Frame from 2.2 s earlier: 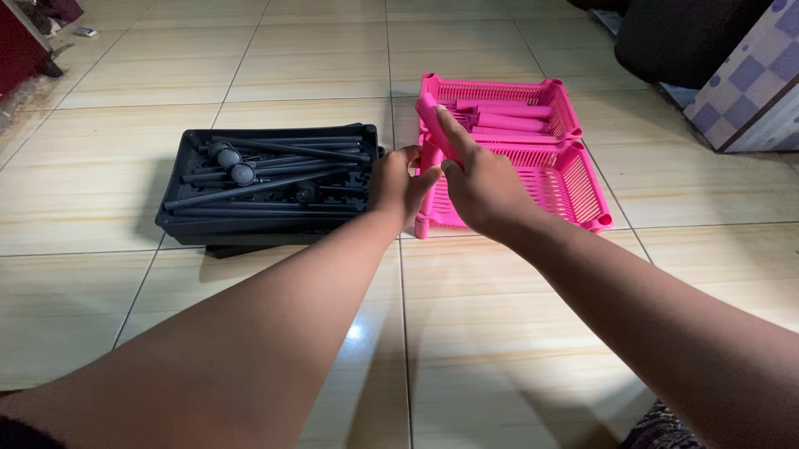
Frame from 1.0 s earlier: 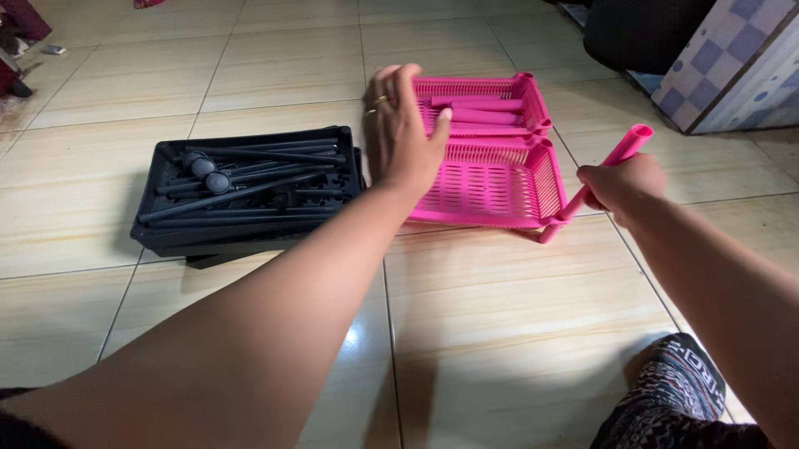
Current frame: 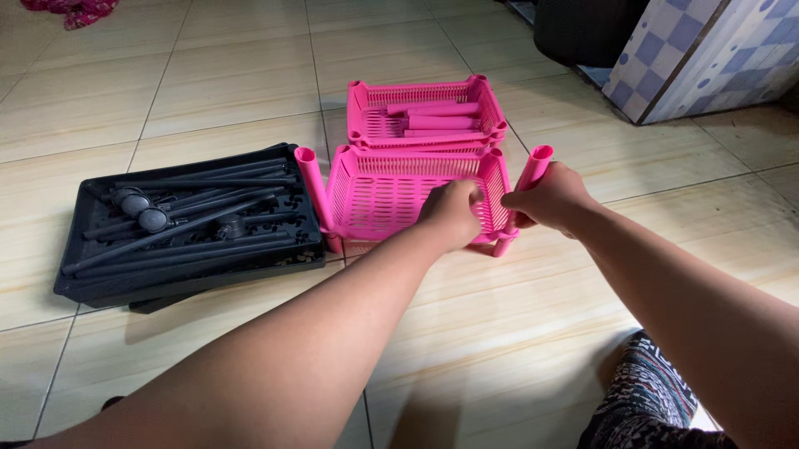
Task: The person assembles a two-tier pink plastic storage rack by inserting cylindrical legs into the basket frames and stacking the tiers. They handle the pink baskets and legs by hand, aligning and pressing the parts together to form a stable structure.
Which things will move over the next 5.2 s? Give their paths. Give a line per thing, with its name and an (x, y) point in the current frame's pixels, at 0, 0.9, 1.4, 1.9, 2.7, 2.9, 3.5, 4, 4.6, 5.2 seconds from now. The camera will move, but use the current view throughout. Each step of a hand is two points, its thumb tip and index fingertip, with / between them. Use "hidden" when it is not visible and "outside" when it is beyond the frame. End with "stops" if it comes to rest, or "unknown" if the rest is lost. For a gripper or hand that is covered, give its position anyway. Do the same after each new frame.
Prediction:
pink slotted basket: (412, 197) (412, 198) (421, 193) (385, 184) (366, 180) (365, 181) (372, 189) (371, 195) (360, 190) (320, 151)
pink tube leg: (315, 190) (315, 190) (317, 166) (282, 123) (234, 97) stops
pink tube leg: (527, 187) (523, 195) (526, 198) (425, 222) (382, 228) (382, 228) (382, 228) (382, 228) (385, 219) (358, 188)
pink tube leg: hidden hidden hidden hidden hidden hidden hidden (513, 173) (455, 112) (338, 126)
pink slotted baskets with spare tubes: (424, 114) (424, 114) (424, 114) (424, 114) (417, 98) (418, 97) (466, 142) (475, 172) stops
left hand: (474, 217)/(480, 194) (433, 253)/(430, 227) (424, 241)/(430, 208) (385, 224)/(379, 207) (354, 231)/(362, 218) (351, 226)/(361, 216) (347, 238)/(357, 215) (352, 243)/(362, 224) (397, 245)/(395, 231) (369, 196)/(364, 195)
right hand: (504, 206)/(518, 206) (498, 210)/(509, 212) (499, 201)/(511, 213) (401, 244)/(416, 240) (463, 152)/(461, 137) (468, 158)/(466, 145) (513, 197)/(520, 195) (514, 212)/(526, 210) (445, 145)/(448, 154) (350, 167)/(351, 96)

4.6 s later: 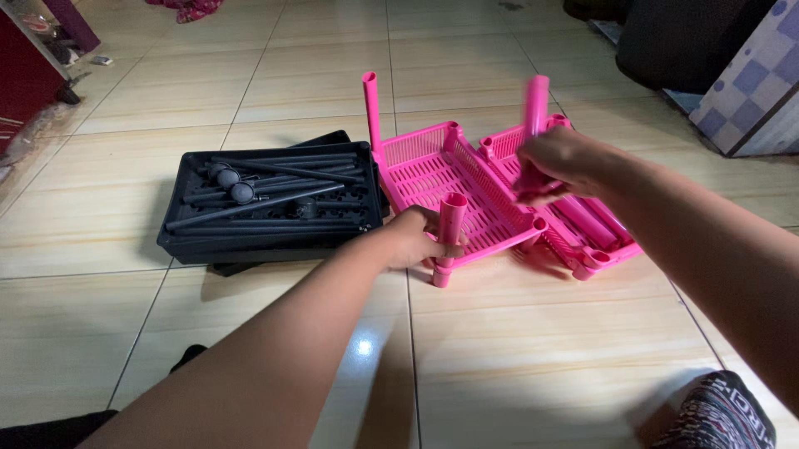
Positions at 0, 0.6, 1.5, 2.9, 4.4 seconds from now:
pink slotted basket: (452, 197) (409, 157) (405, 160) (406, 158) (406, 153)
pink tube leg: (449, 228) (424, 195) stops
pink tube leg: (534, 131) (425, 134) (424, 152) (432, 123) (447, 96)
left hand: (459, 256)/(457, 242) (433, 204)/(428, 203) stops
right hand: (520, 162)/(521, 172) (431, 174)/(441, 106) (427, 180)/(431, 112) (430, 177)/(448, 102) (450, 156)/(461, 79)

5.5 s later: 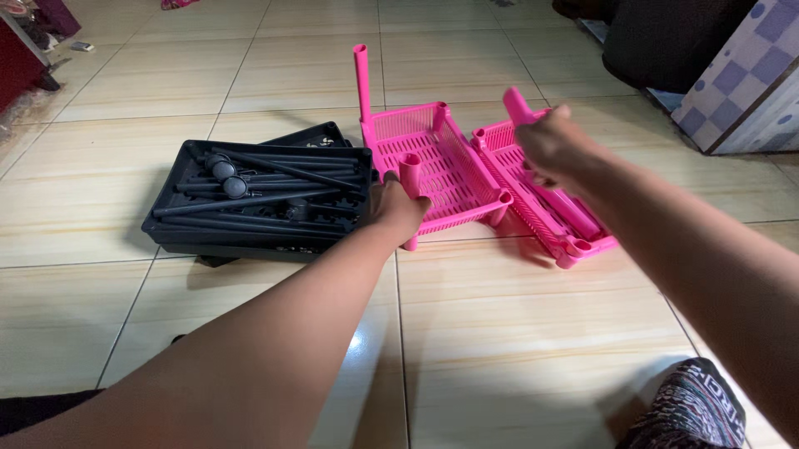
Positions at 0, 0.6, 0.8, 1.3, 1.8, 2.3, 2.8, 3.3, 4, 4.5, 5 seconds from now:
pink tube leg: (363, 82) (376, 78) (374, 77) (389, 77) stops
pink tube leg: (411, 187) (398, 186) (405, 181) (399, 173) stops
pink tube leg: (527, 125) (534, 165) (520, 177) (507, 195) (499, 199) (501, 189) stops
pink tube leg: hidden hidden hidden hidden hidden hidden (574, 182) (542, 142) (505, 95) (503, 94) (503, 87)
left hand: (427, 201)/(398, 184) (452, 228)/(444, 223) (463, 229)/(463, 216) (476, 232)/(457, 217) (519, 201)/(498, 200) (508, 205)/(498, 211) (507, 205)/(497, 213) (506, 205)/(498, 210) (505, 206)/(490, 208) stops
right hand: (514, 133)/(534, 140) (544, 154)/(553, 157) (524, 165)/(537, 169) (505, 177)/(521, 182) (490, 178)/(516, 183) (566, 168)/(572, 178) (565, 223)/(583, 220) (544, 183)/(542, 171) (504, 120)/(520, 115) (510, 128)/(513, 106) (510, 124)/(521, 96)

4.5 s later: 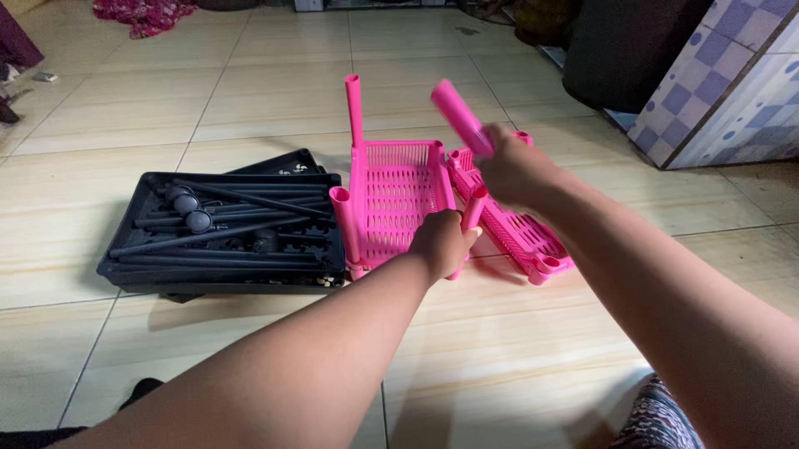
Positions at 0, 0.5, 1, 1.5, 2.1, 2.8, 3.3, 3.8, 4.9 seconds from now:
pink slotted basket: (399, 203) (399, 202) (397, 201) (400, 204) (406, 189) (406, 189) (402, 201) (418, 206) (423, 218)
pink tube leg: (355, 110) (355, 110) (355, 110) (355, 110) (355, 110) (355, 110) (355, 110) (390, 116) (483, 128)
pink tube leg: (346, 226) (346, 226) (346, 226) (346, 226) (346, 226) (346, 226) (346, 226) (362, 230) (329, 153)
pink tube leg: (471, 217) (469, 217) (469, 215) (469, 218) (472, 222) (472, 222) (475, 222) (491, 239) (350, 233)
pink tube leg: (467, 125) (467, 119) (475, 108) (528, 155) (496, 151) (485, 154) (505, 227) (530, 225) (609, 205)
left hand: (477, 231)/(467, 235) (475, 231)/(464, 235) (474, 230)/(464, 236) (477, 234)/(466, 236) (476, 180)/(462, 202) (481, 189)/(458, 206) (487, 245)/(469, 218) (487, 255)/(488, 246) (354, 248)/(368, 236)
right hand: (476, 157)/(478, 136) (475, 154)/(485, 127) (481, 142)/(488, 121) (560, 167)/(557, 191) (513, 167)/(505, 187) (486, 187)/(500, 205) (515, 229)/(515, 244) (547, 231)/(554, 242) (562, 211)/(568, 215)

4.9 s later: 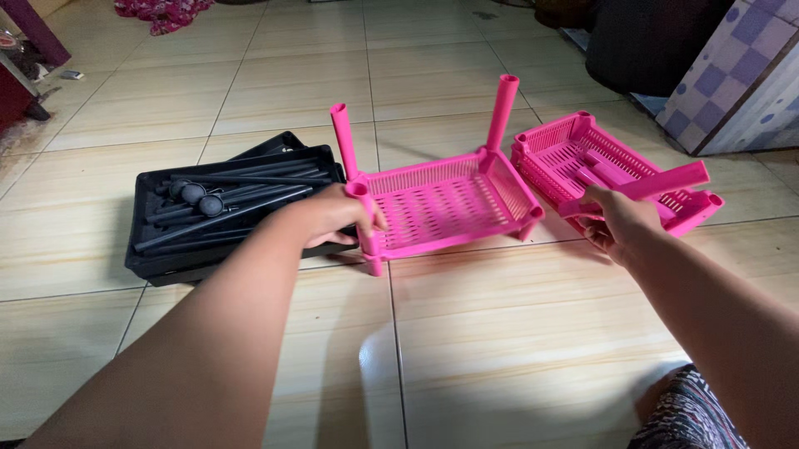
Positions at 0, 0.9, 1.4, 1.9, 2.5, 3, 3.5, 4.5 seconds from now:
pink slotted basket: (439, 206) (443, 219) (443, 219) (434, 224) stops
pink tube leg: (501, 114) (521, 129) stops
pink tube leg: (634, 191) (570, 202) (557, 212) (566, 199) (561, 195) stops
left hand: (371, 235)/(385, 225) (318, 182)/(315, 192) (502, 160)/(504, 156) (570, 200)/(561, 198) (568, 205)/(551, 204) (569, 206)/(554, 209) (570, 205)/(557, 207) (570, 205)/(556, 201)
right hand: (584, 198)/(590, 202) (542, 231)/(554, 223) (535, 242)/(543, 236) (569, 220)/(573, 218) (567, 132)/(578, 160) (593, 132)/(590, 154) (588, 131)/(580, 148) (572, 163)/(570, 149)

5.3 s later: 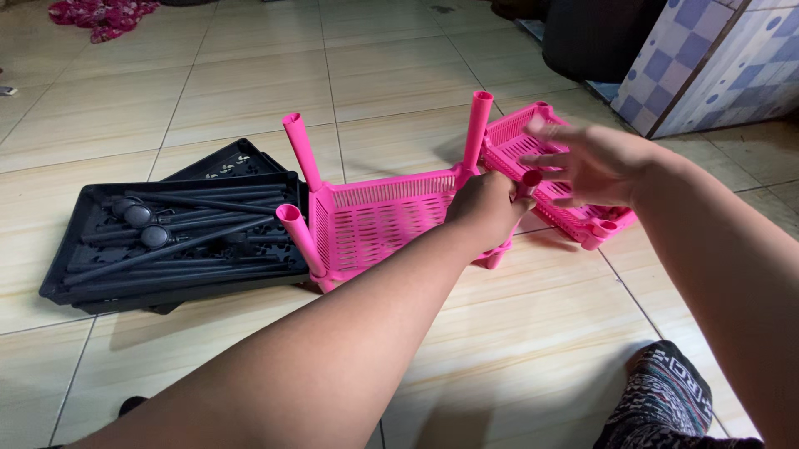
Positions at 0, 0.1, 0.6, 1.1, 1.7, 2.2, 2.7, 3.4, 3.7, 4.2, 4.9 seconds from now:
pink tube leg: (523, 192) (524, 192) (518, 201) (515, 205) (521, 198) (520, 196) (521, 196) (522, 196) (523, 200) (515, 215) (515, 215)
pink slotted baskets with spare tubes: (572, 172) (572, 172) (572, 172) (572, 172) (571, 172) (565, 203) (568, 206) (577, 206) (575, 222) (561, 227) (574, 231)
left hand: (532, 205)/(522, 196) (532, 204)/(523, 198) (530, 207)/(517, 208) (529, 208)/(519, 206) (530, 207)/(516, 209) (530, 208)/(521, 207) (531, 207)/(520, 207) (529, 208)/(517, 210) (533, 209)/(517, 207) (537, 284)/(533, 280) (524, 259)/(534, 270)
right hand: (537, 124)/(526, 130) (544, 121)/(526, 133) (521, 119)/(510, 133) (514, 177)/(510, 169) (553, 242)/(572, 223) (553, 255)/(563, 261) (569, 248)/(569, 245) (565, 256)/(581, 245) (554, 272)/(565, 266) (612, 235)/(628, 226) (636, 253)/(637, 262)

